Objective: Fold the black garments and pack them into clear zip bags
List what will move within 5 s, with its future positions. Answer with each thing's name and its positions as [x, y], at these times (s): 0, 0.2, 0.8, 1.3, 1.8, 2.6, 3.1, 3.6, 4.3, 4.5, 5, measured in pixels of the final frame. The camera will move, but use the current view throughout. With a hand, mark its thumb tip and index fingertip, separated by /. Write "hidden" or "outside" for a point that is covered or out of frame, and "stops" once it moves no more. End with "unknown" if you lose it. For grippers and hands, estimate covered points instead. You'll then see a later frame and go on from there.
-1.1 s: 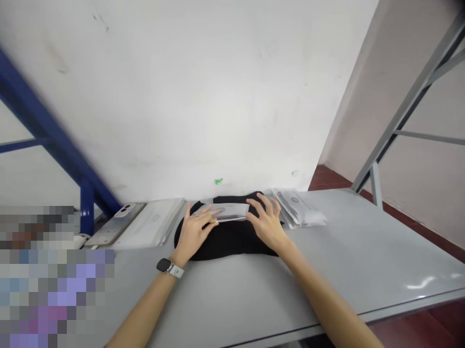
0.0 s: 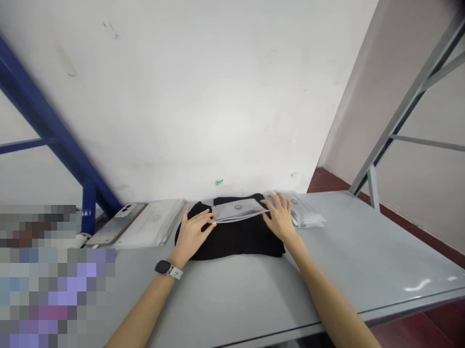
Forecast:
clear zip bag: [238, 210] [240, 213] [243, 212] [240, 212] [237, 214] [234, 226] [157, 214] [155, 218] [150, 225] stops
black garment: hidden hidden hidden hidden hidden [249, 229] [254, 224] stops
left hand: [214, 222]/[213, 227] [221, 228]/[221, 231] [227, 233]/[227, 236] [220, 228]/[219, 232] [225, 231]/[227, 235] [208, 233]/[227, 216] [138, 223]/[151, 205] unknown
right hand: [265, 210]/[261, 203] [240, 227]/[237, 222] [235, 228]/[233, 233] [245, 225]/[242, 227] [246, 224]/[240, 214] [245, 224]/[241, 225] [264, 211]/[253, 208] [266, 210]/[255, 207] [268, 206]/[259, 196] [254, 215]/[250, 206] [263, 206]/[260, 201]

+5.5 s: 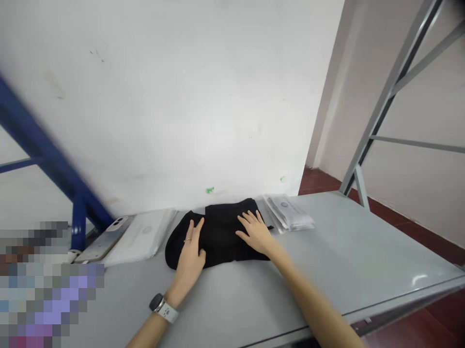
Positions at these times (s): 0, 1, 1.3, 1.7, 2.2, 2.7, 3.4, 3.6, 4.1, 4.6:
black garment: [222, 237] [208, 237] [205, 236] [195, 233] [199, 216] [190, 228] [209, 246] [210, 243] [213, 240] [204, 250]
left hand: [202, 245]/[204, 219] [158, 229]/[152, 219] [178, 220]/[182, 217] [172, 222]/[171, 223] [181, 202]/[178, 204] [173, 225]/[174, 222] [204, 231]/[205, 220] [202, 233]/[201, 220] [201, 233]/[201, 221] [194, 227]/[195, 214]
right hand: [238, 229]/[239, 216] [247, 225]/[244, 216] [249, 224]/[246, 221] [255, 213]/[256, 213] [253, 181]/[256, 181] [267, 206]/[262, 208] [234, 229]/[233, 215] [230, 230]/[230, 218] [262, 216]/[257, 198] [283, 206]/[277, 200]

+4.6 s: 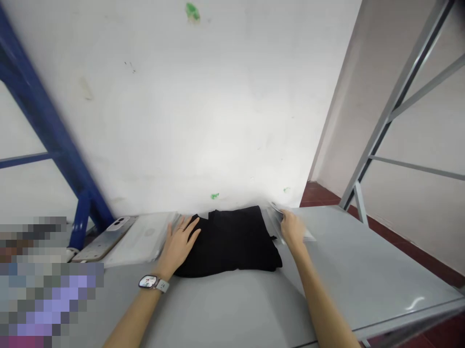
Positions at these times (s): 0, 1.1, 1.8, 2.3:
clear zip bag: [294, 222] [212, 231] [204, 233] [211, 230]
left hand: [198, 231]/[200, 219] [186, 237]/[203, 224] [225, 248]/[227, 248] [215, 237]/[217, 240]
right hand: [286, 216]/[280, 210] [235, 236]/[233, 237] [227, 244]/[229, 251] [237, 233]/[237, 239]

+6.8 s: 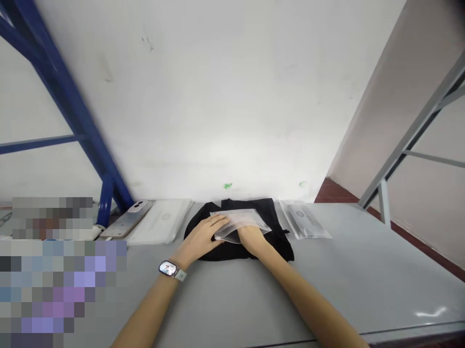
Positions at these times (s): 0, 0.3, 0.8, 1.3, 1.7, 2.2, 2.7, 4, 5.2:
clear zip bag: [238, 223] [242, 232] [179, 209] [165, 219] [160, 221] stops
black garment: hidden [244, 251] [264, 225] [259, 241] [256, 239] [250, 235] [246, 233] [238, 234] [216, 237]
left hand: [221, 236]/[232, 220] [213, 234]/[232, 221] [152, 218]/[163, 199] [145, 236]/[157, 222] [188, 225]/[195, 214] [204, 228]/[213, 216] [226, 235]/[226, 220] [217, 231]/[220, 215] [183, 215]/[184, 217]

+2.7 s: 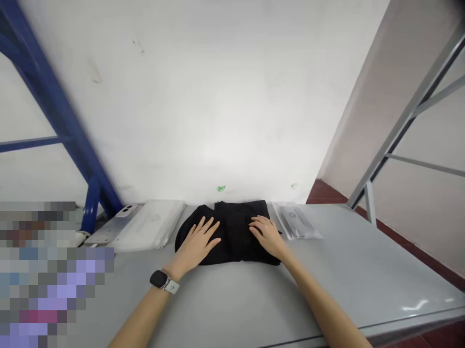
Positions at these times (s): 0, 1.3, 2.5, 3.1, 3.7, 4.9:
black garment: [238, 235] [230, 236] [207, 241] [226, 196] [234, 244] [234, 245]
left hand: [218, 238]/[219, 222] [210, 234]/[213, 218] [174, 219]/[175, 221] [192, 167]/[185, 178] [188, 258]/[191, 251] [211, 228]/[212, 217]
right hand: [253, 226]/[249, 224] [251, 227]/[251, 227] [246, 215]/[242, 217] [270, 169]/[271, 170] [286, 263]/[279, 260] unknown

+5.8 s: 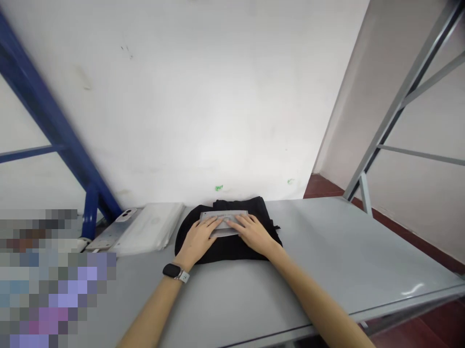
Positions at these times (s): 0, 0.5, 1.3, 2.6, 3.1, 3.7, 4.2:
clear zip bag: [224, 220] [218, 221] [226, 219] [230, 214] [231, 215] [233, 222] [233, 223]
left hand: [213, 231]/[224, 217] [195, 223]/[207, 213] [225, 225]/[228, 227] [210, 218]/[211, 220] [214, 220]/[216, 221] [228, 234]/[235, 233] [236, 240]/[241, 239]
right hand: [243, 230]/[229, 222] [237, 233]/[236, 232] [242, 223]/[239, 226] [251, 222]/[245, 222] [252, 220]/[242, 221] [249, 225]/[242, 220] [245, 229]/[243, 225]

